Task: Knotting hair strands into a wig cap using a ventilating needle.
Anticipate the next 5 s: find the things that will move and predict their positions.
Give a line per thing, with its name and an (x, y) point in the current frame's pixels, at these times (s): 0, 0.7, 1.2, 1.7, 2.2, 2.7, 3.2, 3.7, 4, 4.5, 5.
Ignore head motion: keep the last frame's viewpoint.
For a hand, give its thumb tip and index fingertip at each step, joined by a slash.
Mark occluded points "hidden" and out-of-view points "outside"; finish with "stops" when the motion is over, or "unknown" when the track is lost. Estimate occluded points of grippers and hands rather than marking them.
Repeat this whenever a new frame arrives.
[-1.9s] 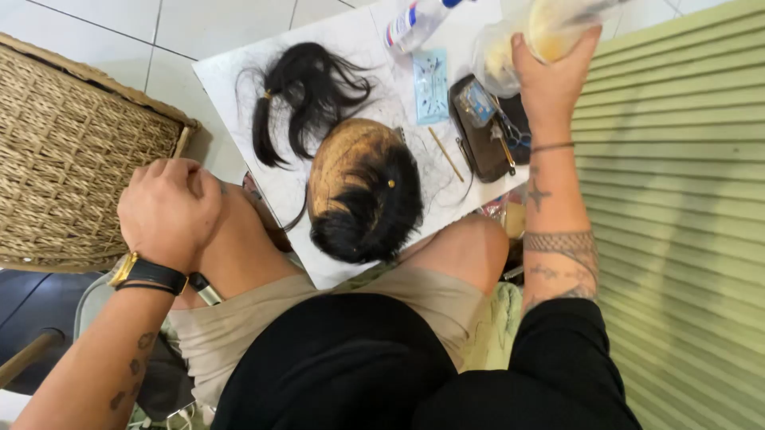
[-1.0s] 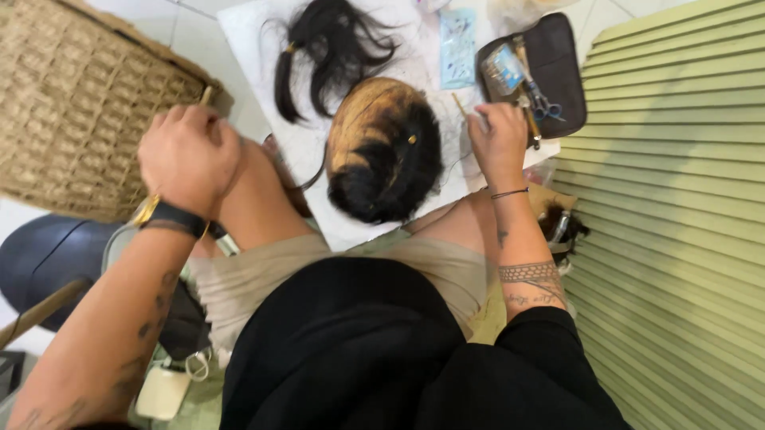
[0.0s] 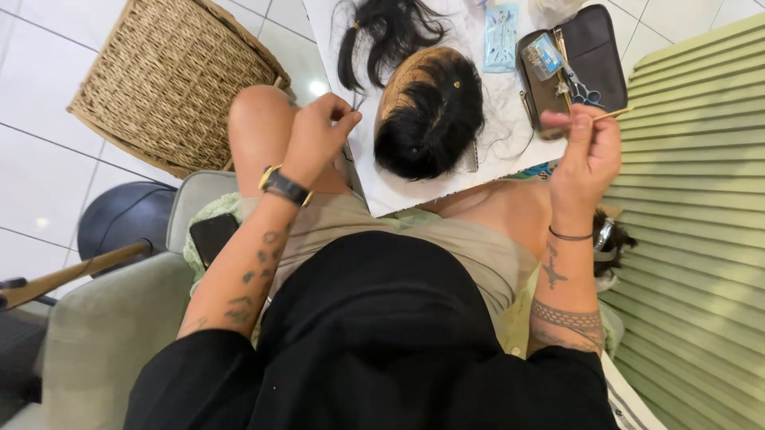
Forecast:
gold ventilating needle: (604, 116) (511, 173) (529, 195) (530, 209) (512, 221) (520, 171) (529, 176) (512, 181) (546, 184) (502, 260) (521, 211)
thin lock of black hair strands: (356, 105) (419, 195) (445, 203) (443, 201) (445, 196) (444, 184) (448, 185) (441, 191) (444, 175) (446, 184) (449, 195)
left hand: (362, 116)/(350, 115) (407, 210)/(405, 206) (437, 205)/(440, 206) (419, 193)/(421, 214) (434, 187)/(431, 210) (450, 169)/(421, 205) (438, 171)/(424, 199) (424, 167)/(408, 198) (396, 180)/(389, 191) (463, 209)/(474, 205) (446, 199)/(449, 191)
right hand: (589, 117)/(574, 108) (438, 186)/(441, 153) (456, 208)/(462, 163) (459, 220)/(461, 184) (447, 206)/(448, 184) (450, 186)/(454, 161) (456, 189)/(459, 152) (454, 205)/(454, 167) (491, 164)/(501, 139) (463, 204)/(450, 182) (464, 195)/(466, 160)

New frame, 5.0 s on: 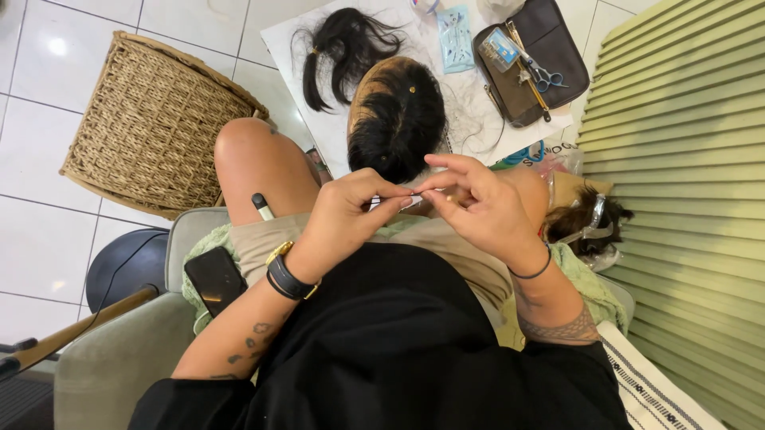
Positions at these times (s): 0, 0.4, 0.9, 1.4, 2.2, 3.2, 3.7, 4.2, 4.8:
gold ventilating needle: (464, 199) (491, 100) (431, 58) (439, 81) (446, 90) (460, 133) (454, 126) (453, 124) (447, 116)
wooden head block with black wig: (397, 119) (397, 119) (390, 119) (386, 138) (386, 142) (389, 130) (388, 133) (394, 140) (394, 140)
thin lock of black hair strands: (414, 196) (387, 186) (388, 183) hidden hidden hidden hidden hidden hidden
left hand: (410, 201)/(412, 192) (390, 191)/(393, 188) (388, 182)/(387, 181) (379, 194)/(378, 194) (377, 189)/(376, 189) (400, 165)/(398, 167) stops
right hand: (430, 194)/(424, 160) (463, 110)/(456, 97) (409, 56)/(410, 66) (426, 83)/(417, 84) (435, 95)/(425, 87) (445, 134)/(446, 130) (439, 127)/(445, 124) (437, 127)/(449, 122) (442, 116)/(448, 114)

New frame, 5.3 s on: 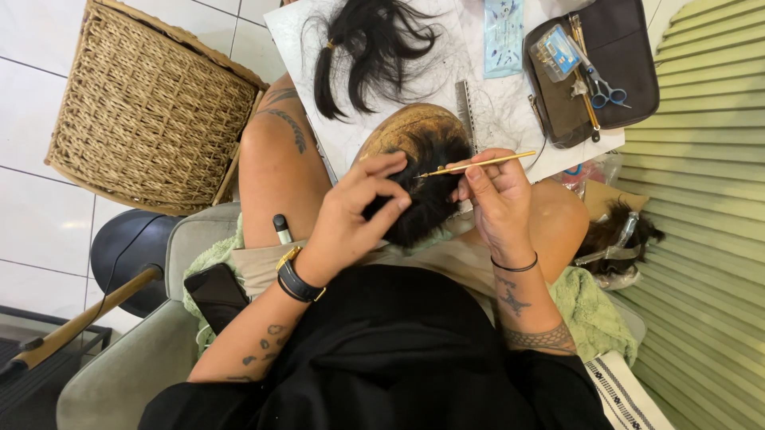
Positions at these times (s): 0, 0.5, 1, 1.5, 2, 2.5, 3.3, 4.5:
gold ventilating needle: (478, 164) (475, 170) (476, 170) (480, 167) (480, 167) (482, 165) (482, 165) (497, 118)
left hand: (406, 200)/(406, 197) (405, 175)/(403, 171) (390, 172)/(391, 174) (395, 171)/(396, 175) (395, 170)/(396, 174) (397, 170)/(398, 172) (398, 168)/(397, 170) (393, 176)/(391, 177)
right hand: (472, 166)/(480, 160) (473, 172)/(479, 167) (474, 171)/(482, 166) (482, 168)/(491, 164) (481, 169)/(493, 163) (482, 166)/(495, 160) (481, 166)/(495, 159) (495, 112)/(507, 113)

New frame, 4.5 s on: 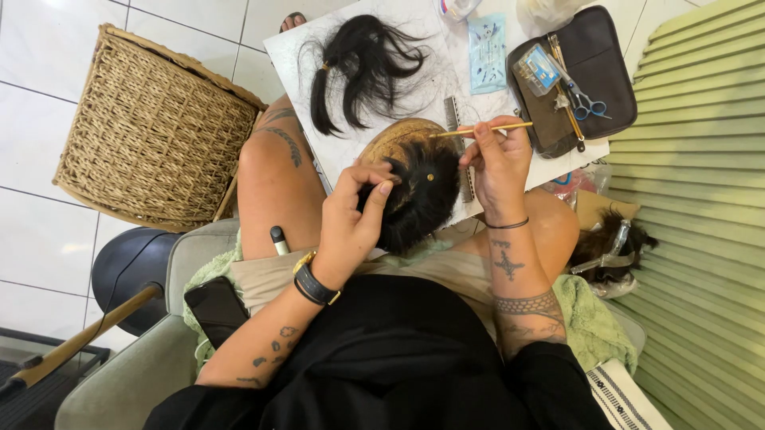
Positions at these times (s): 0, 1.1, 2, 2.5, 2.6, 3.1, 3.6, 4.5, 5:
gold ventilating needle: (483, 129) (476, 185) (465, 175) (465, 179) (464, 178) (464, 179) (469, 177) (476, 182) (508, 126)
left hand: (385, 183)/(383, 184) (406, 234)/(402, 239) (408, 233)/(402, 237) (399, 191)/(393, 186) (398, 188)/(392, 185) (390, 180)/(391, 182) (397, 183)/(396, 184) (399, 182)/(399, 186) (394, 197)/(393, 199)
right hand: (481, 123)/(492, 124) (478, 183)/(488, 181) (467, 171)/(473, 169) (462, 179)/(471, 173) (462, 179)/(471, 175) (464, 180)/(473, 174) (470, 179)/(482, 173) (476, 175)/(488, 176) (508, 120)/(515, 124)

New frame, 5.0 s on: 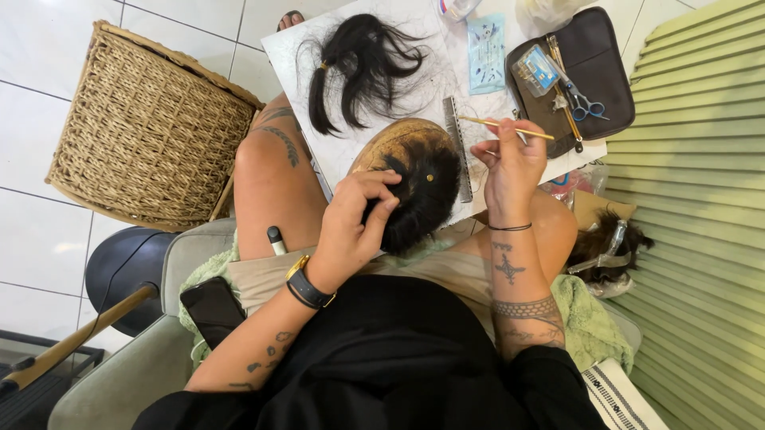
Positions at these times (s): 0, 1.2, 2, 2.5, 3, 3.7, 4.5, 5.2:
gold ventilating needle: (507, 128) (482, 191) (477, 190) (474, 183) (464, 181) (464, 182) (473, 185) (510, 136)
left hand: (394, 199)/(392, 201) (407, 232)/(402, 232) (410, 235)/(405, 237) (410, 236)/(405, 236) (396, 203)/(391, 200) (388, 185)/(389, 189) (397, 185)/(395, 191) (396, 200)/(394, 203)
right hand: (507, 122)/(514, 125) (479, 189)/(493, 187) (478, 191)/(485, 187) (475, 182)/(480, 175) (463, 179)/(472, 173) (463, 181)/(471, 175) (472, 184)/(483, 183) (509, 133)/(515, 136)

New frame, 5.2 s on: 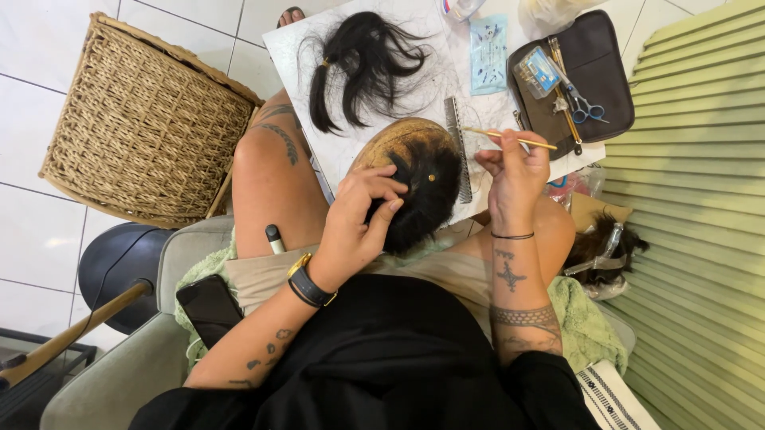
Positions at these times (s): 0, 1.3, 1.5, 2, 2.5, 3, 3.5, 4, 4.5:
gold ventilating needle: (512, 137) (479, 196) (467, 181) (479, 190) (476, 183) (466, 183) (466, 183) (474, 181) (477, 193)
left hand: (398, 199)/(396, 202) (413, 230)/(409, 232) (414, 231)/(407, 233) (413, 234)/(406, 235) (412, 233)/(405, 234) (399, 197)/(395, 193) (389, 187)/(389, 189) (401, 188)/(400, 192) (401, 187)/(400, 190)
right hand: (510, 134)/(517, 137) (468, 194)/(481, 191) (468, 180)/(474, 177) (478, 190)/(488, 187) (475, 180)/(484, 174) (467, 182)/(474, 177) (467, 183)/(473, 178) (476, 182)/(485, 176) (482, 184)/(490, 187)

